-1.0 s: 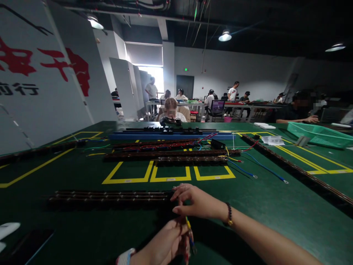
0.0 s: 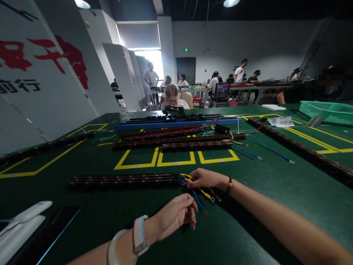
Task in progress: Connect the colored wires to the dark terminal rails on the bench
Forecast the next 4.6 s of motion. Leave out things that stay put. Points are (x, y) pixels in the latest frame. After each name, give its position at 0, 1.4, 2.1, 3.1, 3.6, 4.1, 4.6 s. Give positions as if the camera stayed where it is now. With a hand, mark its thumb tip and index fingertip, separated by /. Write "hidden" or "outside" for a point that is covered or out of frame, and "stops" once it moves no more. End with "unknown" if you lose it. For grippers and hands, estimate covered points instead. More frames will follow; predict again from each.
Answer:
left hand: (193, 198)/(195, 205) (193, 179)/(199, 179) (193, 179)/(196, 182) (196, 180)/(199, 185) (194, 179)/(197, 183) stops
right hand: (187, 188)/(192, 188) (195, 178)/(193, 182) (195, 191)/(190, 183) (202, 191)/(200, 191) (200, 187)/(204, 188) (198, 186)/(202, 187) (202, 171)/(206, 173)

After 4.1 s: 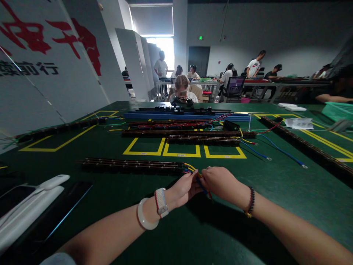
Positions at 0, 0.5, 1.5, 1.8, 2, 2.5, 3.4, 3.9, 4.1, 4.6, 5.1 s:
dark terminal rail with colored wires: (133, 166) (132, 166) (132, 166) (132, 166) (131, 166) (130, 165) (127, 164) (132, 165) stops
left hand: (199, 172)/(201, 175) (197, 170)/(202, 175) (197, 171)/(200, 173) (198, 172)/(202, 173) (196, 170)/(201, 172) (195, 173)/(200, 176) (197, 174)/(201, 179) (194, 171)/(201, 179) (196, 174)/(198, 185) (193, 186)/(184, 195) (199, 202)/(193, 217)
right hand: (201, 178)/(205, 180) (206, 164)/(211, 167) (206, 189)/(197, 178) (206, 184)/(205, 183) (202, 180)/(205, 183) (206, 167)/(201, 164) (168, 154)/(175, 161) (203, 167)/(200, 165) (203, 167)/(200, 166) (203, 167)/(200, 166) (203, 162)/(200, 163)

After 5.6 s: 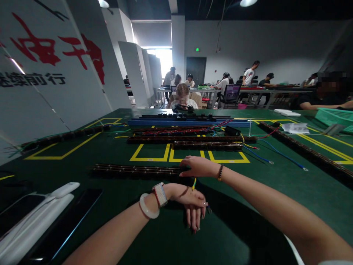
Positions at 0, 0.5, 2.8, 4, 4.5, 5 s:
dark terminal rail with colored wires: (139, 172) (138, 172) (298, 148) (283, 144) stops
dark terminal rail with colored wires: (207, 146) (207, 146) (207, 146) (208, 145) (210, 147) (184, 147)
left hand: (207, 207)/(204, 217) (208, 207)/(202, 220) (206, 196)/(204, 206) stops
right hand: (180, 176)/(180, 167) (181, 181)/(185, 169) (321, 168)/(336, 176) (245, 152)/(245, 145) (251, 145)/(246, 144) (224, 146)/(216, 141)

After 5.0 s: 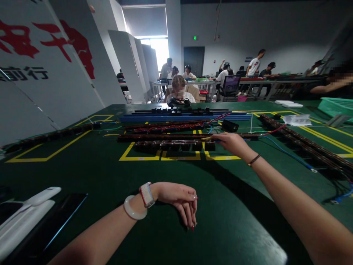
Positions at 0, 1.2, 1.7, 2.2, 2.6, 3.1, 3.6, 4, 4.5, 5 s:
dark terminal rail with colored wires: (175, 146) (148, 162) (147, 162) (146, 162) (146, 161) (144, 161) (141, 162) (140, 162) (130, 166) (136, 164)
left hand: (197, 198)/(196, 209) (192, 173)/(202, 176) (191, 172)/(198, 175) (191, 171)/(198, 177) (190, 170)/(194, 181) (190, 171)/(195, 180) (194, 177)/(198, 179) (195, 176)/(198, 179) (194, 176)/(198, 185) (195, 177)/(197, 187)
right hand: (219, 142)/(211, 138) (190, 174)/(190, 178) (190, 171)/(193, 174) (192, 161)/(193, 161) (188, 155)/(189, 156) (188, 158)/(188, 156) (198, 187)/(201, 187) (203, 185)/(200, 181) (210, 165)/(209, 165) (162, 160)/(162, 161)

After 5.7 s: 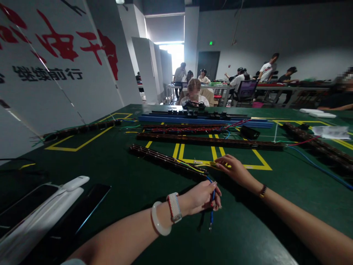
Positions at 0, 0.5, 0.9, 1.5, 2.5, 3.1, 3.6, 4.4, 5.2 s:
left hand: (217, 182)/(220, 192) (217, 186)/(213, 196) (202, 183)/(196, 185) (179, 167)/(176, 153) (174, 169)/(173, 156) (218, 181)/(213, 162) (201, 180)/(198, 179) (214, 183)/(217, 184) (220, 170)/(225, 173)
right hand: (216, 165)/(214, 162) (217, 169)/(216, 169) (217, 169)/(217, 170) (217, 169)/(216, 169) (217, 168)/(215, 168) (218, 166)/(214, 166) (229, 161)/(222, 156) (223, 163)/(216, 156) (217, 176)/(215, 176)

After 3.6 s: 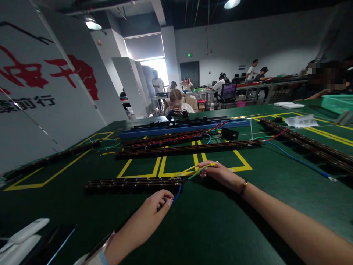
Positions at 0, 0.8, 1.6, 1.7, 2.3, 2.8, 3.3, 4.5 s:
left hand: (172, 200)/(174, 197) (187, 200)/(194, 199) (195, 183)/(203, 184) (195, 184)/(203, 185) (201, 194)/(205, 185) (195, 186)/(205, 190) (191, 186)/(194, 190) (193, 183)/(199, 191)
right hand: (205, 170)/(198, 166) (198, 173)/(193, 167) (193, 189)/(194, 189) (193, 189)/(193, 189) (192, 186)/(195, 190) (192, 191)/(191, 191) (199, 194)/(192, 191) (205, 190)/(210, 192)

